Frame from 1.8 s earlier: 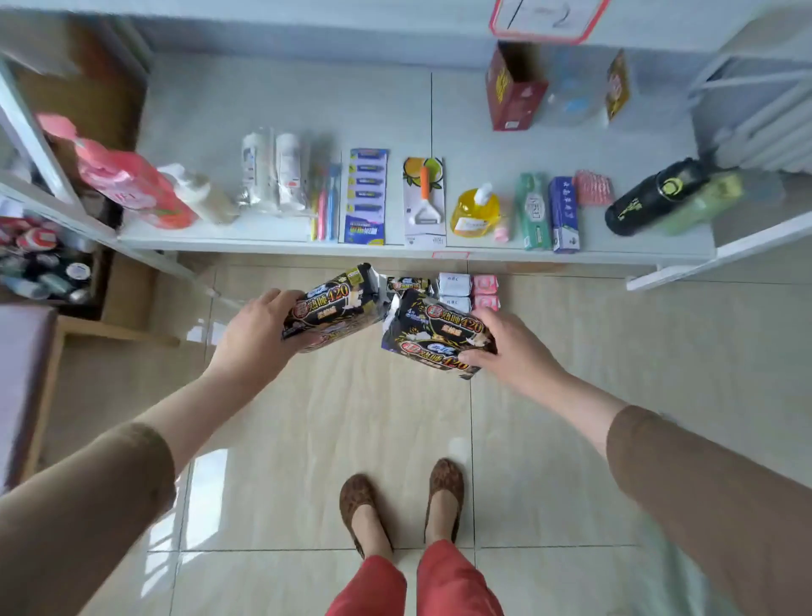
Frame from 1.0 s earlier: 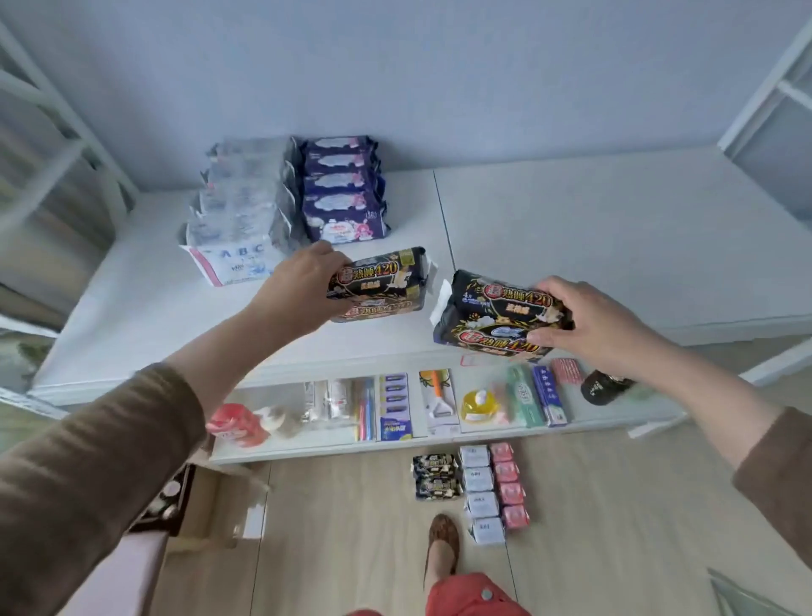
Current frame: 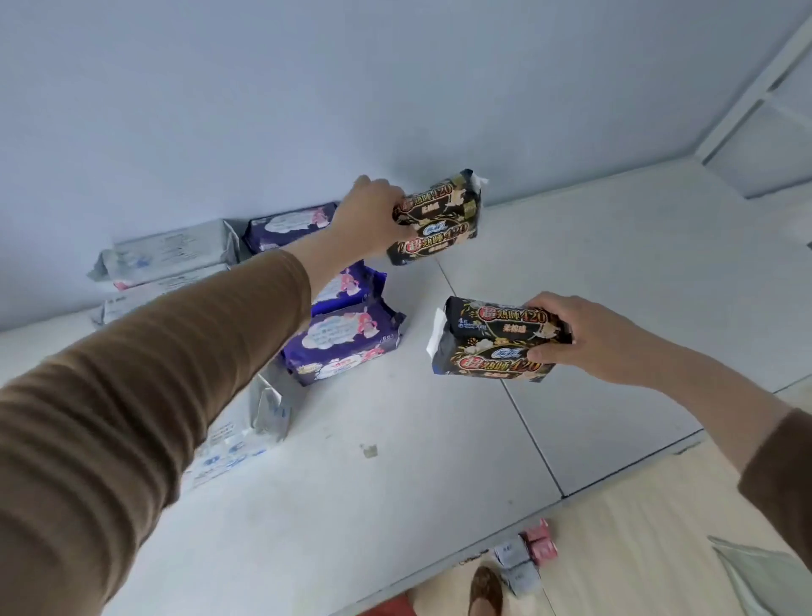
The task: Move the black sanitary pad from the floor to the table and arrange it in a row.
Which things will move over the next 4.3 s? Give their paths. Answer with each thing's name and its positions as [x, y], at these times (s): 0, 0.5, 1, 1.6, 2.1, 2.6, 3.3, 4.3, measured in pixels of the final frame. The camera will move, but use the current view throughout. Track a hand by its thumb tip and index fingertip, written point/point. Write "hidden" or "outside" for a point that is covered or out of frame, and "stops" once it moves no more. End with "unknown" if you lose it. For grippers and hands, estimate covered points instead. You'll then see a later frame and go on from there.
black sanitary pad pack: [434, 218] [407, 211] [400, 198] stops
black sanitary pad pack: [499, 339] [451, 268] [413, 240] [407, 231] stops
black sanitary pad pack: [455, 525] [455, 525] [455, 525] [455, 525] [455, 525] [455, 525] [456, 528] outside
black sanitary pad pack: [465, 551] [465, 551] [465, 551] [465, 551] [465, 551] [465, 551] [466, 555] [553, 615]
left hand: [418, 232]/[402, 219] [383, 215]/[374, 193] [340, 206]/[339, 200] [413, 326]/[404, 307] outside/[560, 595] outside [453, 558]/[444, 533] outside
right hand: [527, 354]/[518, 321] [482, 277]/[472, 248] [439, 243]/[431, 210] [500, 336]/[489, 299] [657, 582]/[636, 554] outside [486, 562]/[474, 542] outside/[561, 593]

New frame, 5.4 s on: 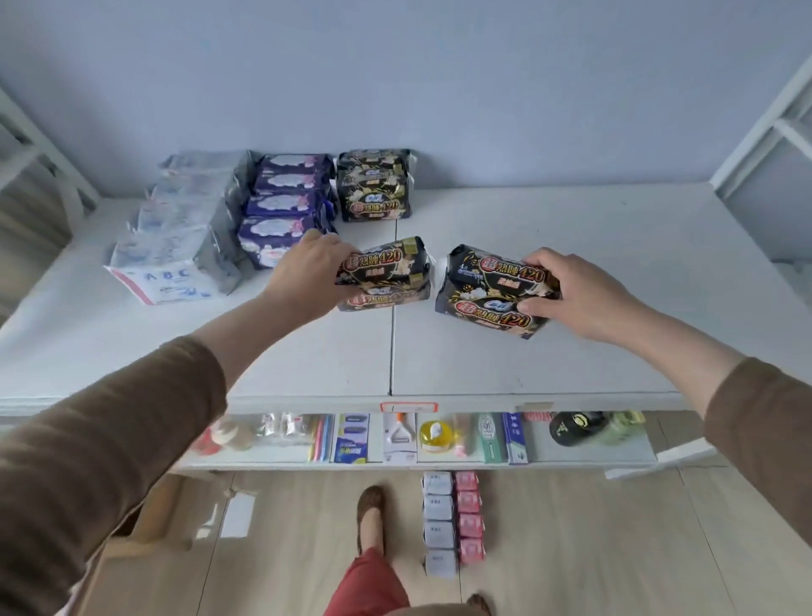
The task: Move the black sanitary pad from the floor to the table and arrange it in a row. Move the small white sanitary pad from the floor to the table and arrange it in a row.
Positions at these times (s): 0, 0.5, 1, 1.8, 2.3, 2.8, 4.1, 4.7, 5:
black sanitary pad pack: [383, 273] [376, 206] stops
black sanitary pad pack: [497, 292] [435, 249] [377, 241] stops
small white ABC pad pack: [439, 535] [439, 535] [439, 535] [439, 535] [439, 535] [439, 535] [441, 546] [428, 582] [428, 568]
small white ABC pad pack: [440, 563] [440, 563] [440, 563] [440, 563] [440, 563] [440, 563] [448, 597] [493, 588] [528, 558]
left hand: [362, 289]/[354, 259] [359, 218]/[354, 195] [340, 200]/[342, 182] [338, 287]/[335, 266] [408, 502]/[402, 470] outside/[408, 604] [436, 566]/[428, 540] [428, 610]/[413, 575] [424, 604]/[407, 544]
right hand: [519, 310]/[518, 272] [453, 261]/[454, 234] [398, 242]/[393, 218] [398, 292]/[395, 258] [498, 484]/[492, 451] [483, 602]/[475, 573] [460, 615]/[455, 587] outside/[498, 570] [538, 603]/[541, 530]

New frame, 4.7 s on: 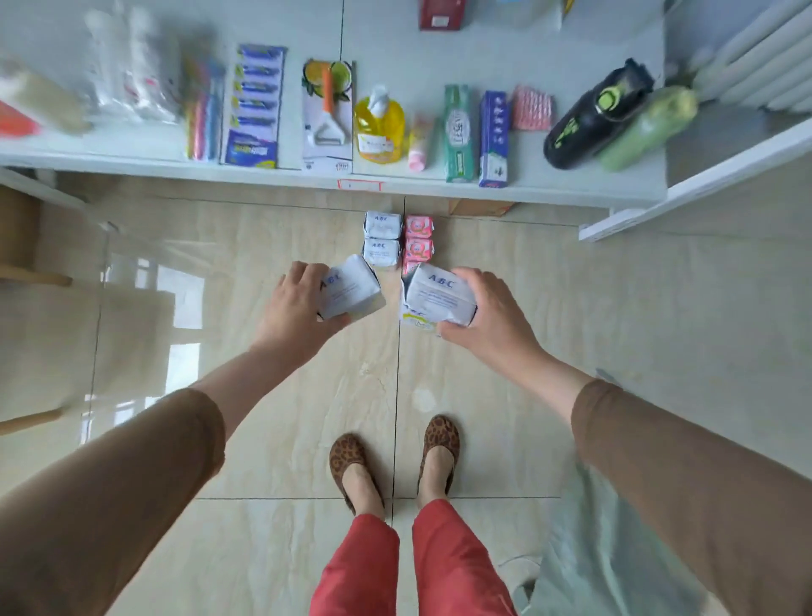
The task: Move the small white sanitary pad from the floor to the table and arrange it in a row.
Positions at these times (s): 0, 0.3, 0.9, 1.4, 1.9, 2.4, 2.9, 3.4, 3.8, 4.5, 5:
small white ABC pad pack: [349, 288] [285, 119] hidden hidden outside outside stops
small white ABC pad pack: [439, 297] [561, 101] hidden hidden outside outside outside stops
small white ABC pad pack: [382, 251] [382, 251] [382, 251] [382, 251] [382, 251] [382, 251] [382, 251] [382, 251] [382, 251] [382, 251] [372, 275]
left hand: [346, 320]/[328, 281] [278, 207]/[237, 76] unknown
right hand: [443, 326]/[450, 275] [573, 179]/outside unknown

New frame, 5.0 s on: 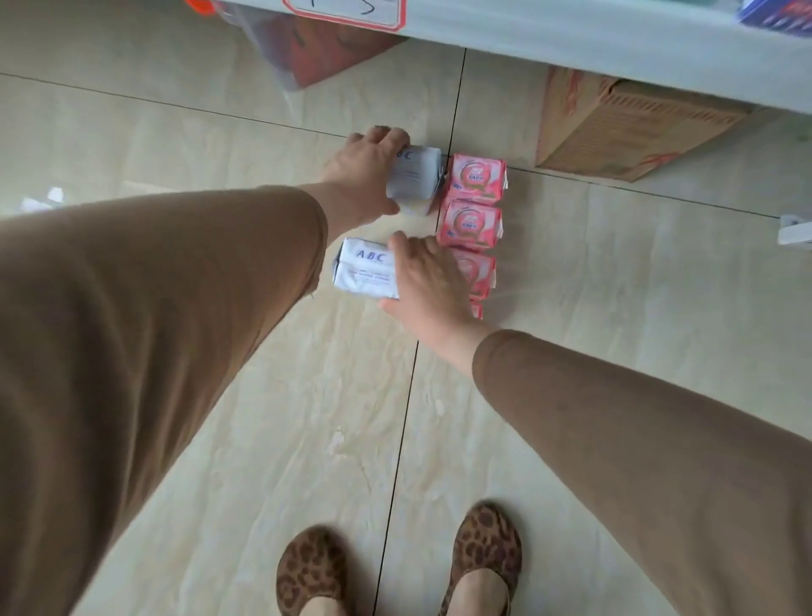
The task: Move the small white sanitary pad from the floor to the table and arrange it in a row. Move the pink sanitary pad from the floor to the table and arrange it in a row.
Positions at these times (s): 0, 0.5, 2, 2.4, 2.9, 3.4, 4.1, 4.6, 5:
small white ABC pad pack: [414, 177] [268, 246] hidden hidden hidden hidden hidden hidden hidden
small white ABC pad pack: [369, 268] [454, 365] hidden hidden hidden hidden hidden hidden hidden
left hand: [393, 213]/[400, 150] [278, 312]/[240, 200] unknown
right hand: [391, 300]/[396, 253] [474, 442]/[497, 322] unknown

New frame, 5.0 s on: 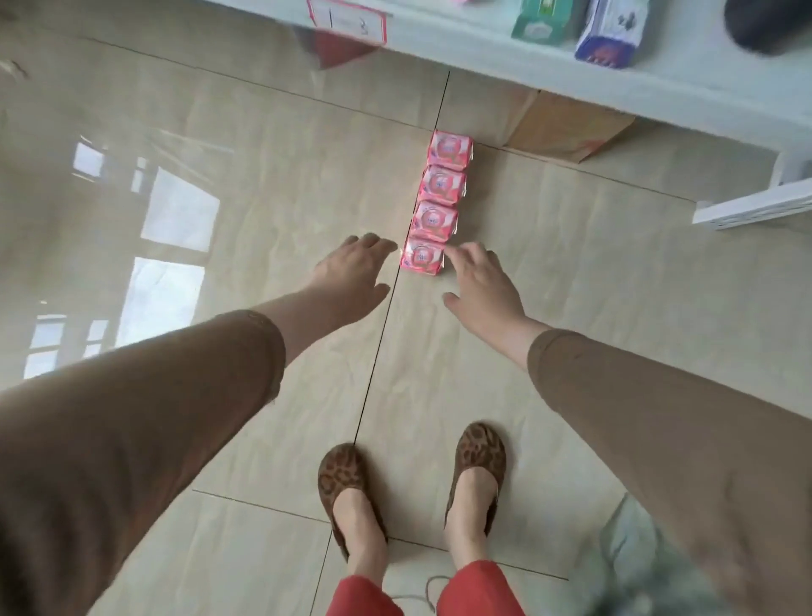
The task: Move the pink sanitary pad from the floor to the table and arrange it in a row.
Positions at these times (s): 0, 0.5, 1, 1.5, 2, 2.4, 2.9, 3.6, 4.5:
pink sanitary pad pack: [422, 257] [419, 276] [470, 303] hidden hidden hidden hidden hidden hidden
pink sanitary pad pack: [434, 221] [437, 225] [406, 279] hidden hidden hidden hidden hidden hidden
left hand: [384, 282]/[393, 241] [415, 236]/[432, 202] [401, 296]/[397, 260] unknown
right hand: [452, 294]/[445, 252] [425, 296]/[432, 267] [472, 328]/[484, 301] unknown

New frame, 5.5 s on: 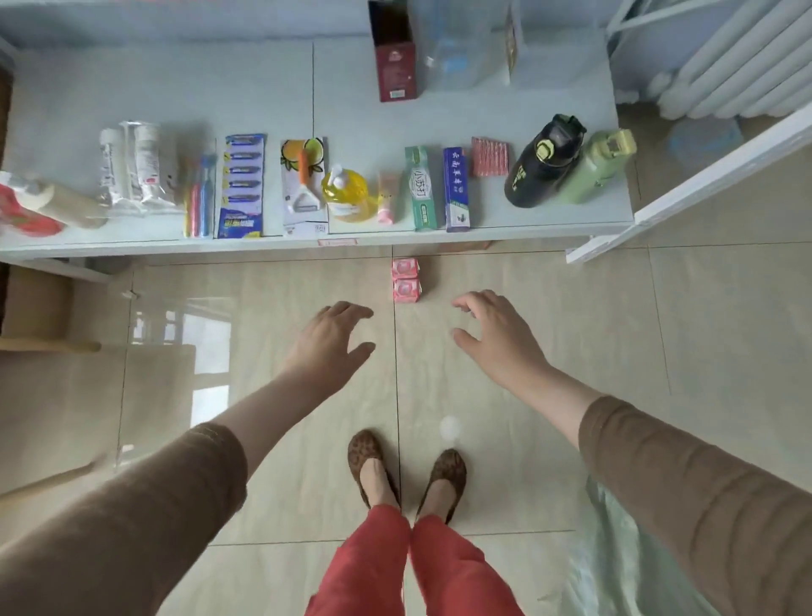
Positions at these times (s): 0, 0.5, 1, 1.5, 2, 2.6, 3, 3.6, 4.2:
pink sanitary pad pack: [406, 291] [406, 291] [403, 301] [437, 342] [515, 145] outside outside outside outside
pink sanitary pad pack: [405, 268] [405, 268] [408, 271] [393, 327] [329, 170] outside outside outside outside
left hand: [370, 343]/[370, 313] [385, 310]/[385, 289] [404, 282]/[408, 261] [397, 335]/[387, 314] [347, 229]/[318, 111] outside outside outside outside
right hand: [457, 329]/[455, 306] [418, 314]/[419, 294] [411, 314]/[413, 292] [441, 355]/[445, 334] [515, 206]/[547, 97] outside outside outside outside

